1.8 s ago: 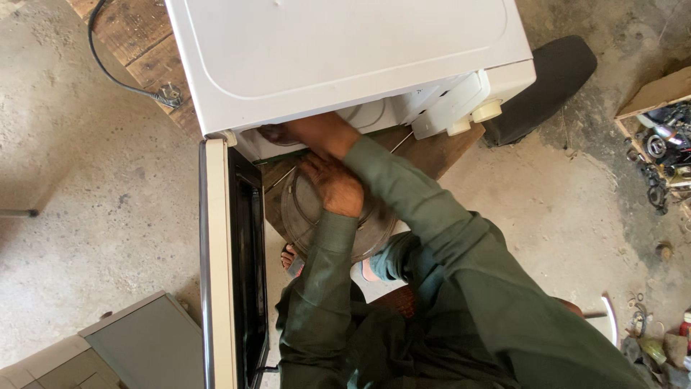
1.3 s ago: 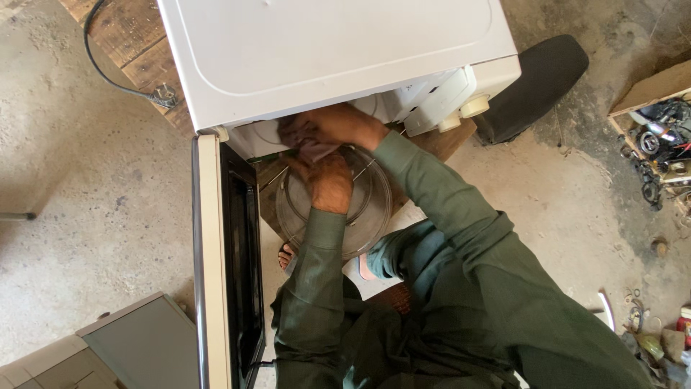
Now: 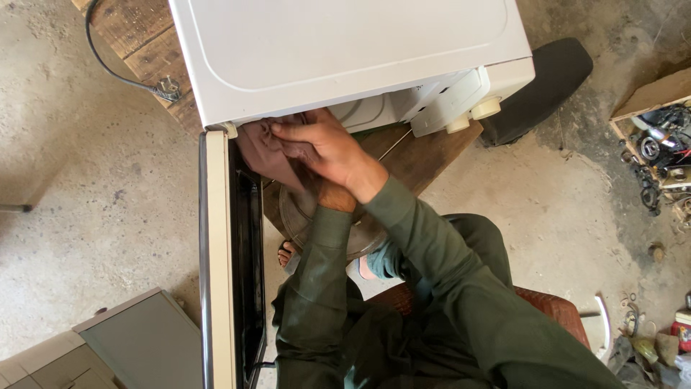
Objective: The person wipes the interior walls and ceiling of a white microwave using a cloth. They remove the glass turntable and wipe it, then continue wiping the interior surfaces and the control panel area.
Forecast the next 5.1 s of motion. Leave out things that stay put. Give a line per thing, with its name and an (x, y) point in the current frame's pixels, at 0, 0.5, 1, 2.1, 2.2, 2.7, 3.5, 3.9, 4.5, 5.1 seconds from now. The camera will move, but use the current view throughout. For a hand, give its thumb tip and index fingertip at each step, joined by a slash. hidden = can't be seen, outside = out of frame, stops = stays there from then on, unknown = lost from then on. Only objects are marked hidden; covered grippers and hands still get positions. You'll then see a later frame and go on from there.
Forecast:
mauve cleaning cloth: (270, 149) (340, 126) (298, 143) (466, 46) (438, 49) (240, 67) (467, 41) (500, 40) (420, 42) (248, 72)
left hand: (356, 168)/(337, 147) (354, 163)/(332, 141) (344, 154)/(319, 134) (355, 173)/(323, 140) (350, 170)/(323, 141) (354, 138)/(330, 123) (359, 171)/(319, 132) (356, 170)/(319, 132) (343, 158)/(322, 138) (350, 154)/(326, 133)
right hand: (279, 129)/(275, 111) (359, 111)/(364, 106) (321, 132)/(314, 103) (452, 69)/(464, 40) (425, 59)/(434, 52) (241, 108)/(237, 102) (464, 62)/(471, 47) (499, 50)/(524, 35) (396, 72)/(419, 52) (232, 89)/(234, 55)

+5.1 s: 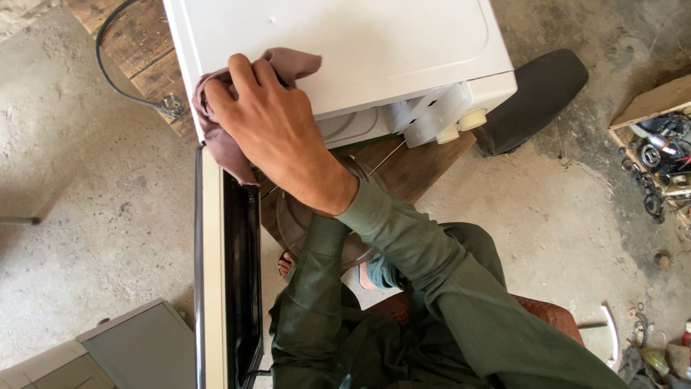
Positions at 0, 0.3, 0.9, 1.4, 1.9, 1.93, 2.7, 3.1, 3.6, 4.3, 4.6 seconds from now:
mauve cleaning cloth: (238, 95) (310, 80) (450, 66) (428, 108) (373, 132) (374, 127) (349, 123) (339, 122) (270, 135) (312, 129) (327, 126)
left hand: (346, 165)/(322, 146) (345, 170)/(316, 147) (350, 179)/(310, 150) (335, 166)/(312, 144) (334, 167)/(315, 145) (334, 166)/(314, 145) (334, 168)/(313, 143) (337, 172)/(316, 153) (340, 177)/(316, 156) stops
right hand: (223, 111)/(224, 80) (303, 90)/(312, 62) (452, 59)/(475, 42) (410, 124)/(425, 115) (387, 153)/(389, 128) (387, 151)/(385, 127) (339, 90)/(340, 74) (323, 118)/(324, 112) (267, 116)/(261, 99) (328, 77)/(332, 63) (328, 107)/(332, 93)

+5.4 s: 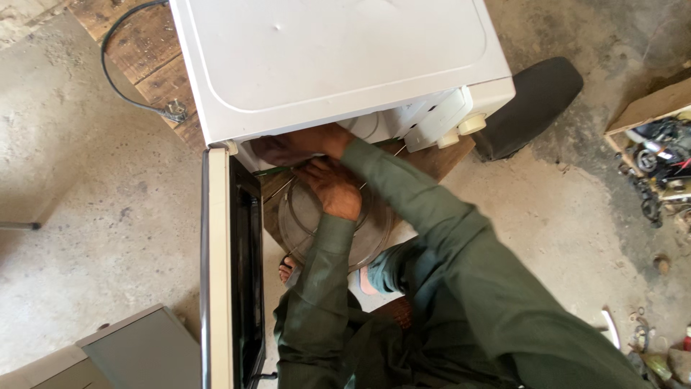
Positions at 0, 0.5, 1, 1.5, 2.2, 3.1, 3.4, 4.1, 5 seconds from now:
mauve cleaning cloth: (275, 150) (321, 142) (268, 141) (256, 144) (259, 141) (267, 156) (287, 151) (369, 130) (398, 140)
right hand: (271, 135)/(266, 119) (322, 134)/(317, 127) (260, 122)/(260, 112) (259, 134)/(256, 129) (253, 135)/(252, 119) (286, 153)/(269, 125) (303, 131)/(284, 116) (388, 117)/(369, 108) (428, 117)/(394, 104)

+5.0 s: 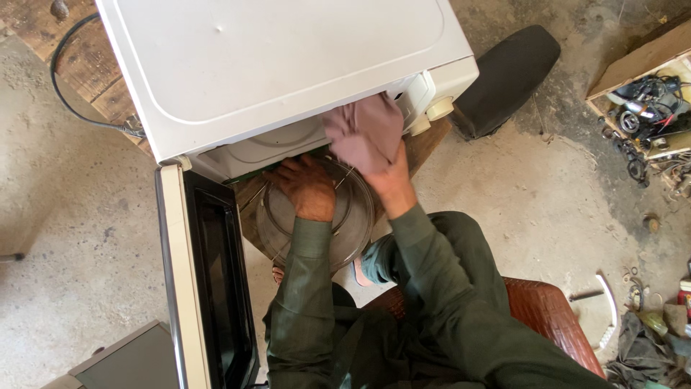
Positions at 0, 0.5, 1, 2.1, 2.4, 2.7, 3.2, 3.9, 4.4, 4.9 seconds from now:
mauve cleaning cloth: (365, 132) (350, 145) (359, 131) (371, 104) (385, 100) stops
left hand: (321, 170)/(294, 152) (339, 185)/(316, 176) (345, 143)/(353, 114) (370, 107)/(379, 98) (381, 104)/(381, 88) (380, 104)/(383, 86) (383, 107)/(379, 89) stops
right hand: (392, 105)/(357, 95) (351, 145)/(345, 136) (366, 151)/(356, 142) (475, 87)/(454, 69) stops

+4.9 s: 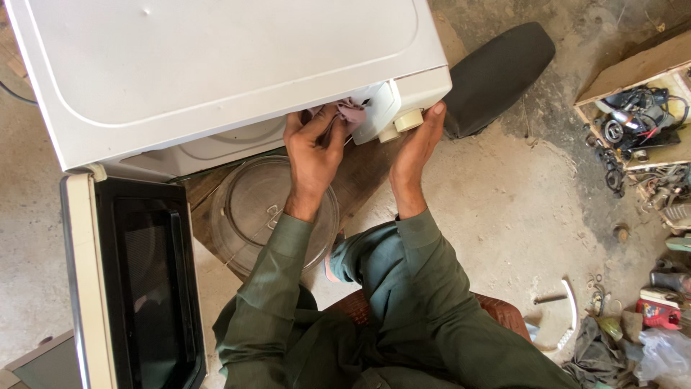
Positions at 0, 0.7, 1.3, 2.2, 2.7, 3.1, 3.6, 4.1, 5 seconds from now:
mauve cleaning cloth: (344, 113) (331, 118) (335, 119) (342, 115) (341, 132) (387, 108) (371, 121) (355, 135) (352, 136)
left hand: (339, 120)/(336, 100) (337, 128)/(336, 110) (341, 124)/(337, 111) (344, 118)/(336, 101) (345, 143)/(344, 130) (382, 130)/(377, 101) (370, 143)/(370, 117) (363, 146)/(357, 121) (362, 148)/(356, 129)
right hand: (440, 110)/(425, 87) (441, 109)/(419, 94) (438, 107)/(415, 99) (440, 109)/(416, 98) (439, 108)/(416, 95) (441, 108)/(415, 96) (445, 106)/(417, 98) (443, 104)/(421, 90) (443, 105)/(422, 93)

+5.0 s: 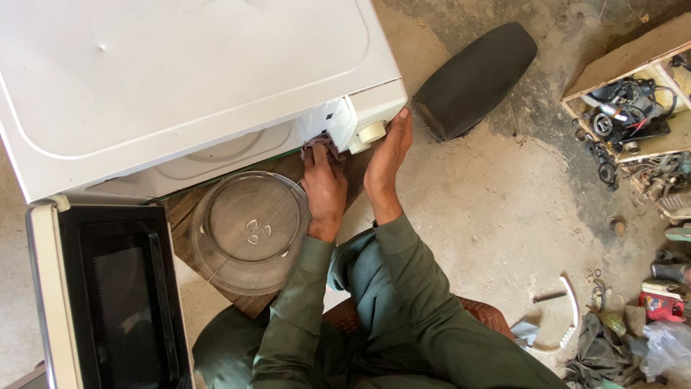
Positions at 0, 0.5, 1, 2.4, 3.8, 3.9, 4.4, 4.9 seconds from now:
mauve cleaning cloth: (322, 148) (331, 129) (325, 151) (324, 136) (167, 174) (179, 165) (304, 75) (168, 119)
left hand: (333, 159)/(325, 142) (339, 150)/(325, 127) (330, 159)/(326, 144) (335, 156)/(328, 133) (187, 164)/(165, 161) (207, 157)/(182, 154) (330, 126)/(337, 98) (200, 143)/(201, 133)
right hand: (405, 115)/(386, 103) (403, 117)/(378, 115) (403, 116)/(383, 106) (404, 115)/(381, 106) stops

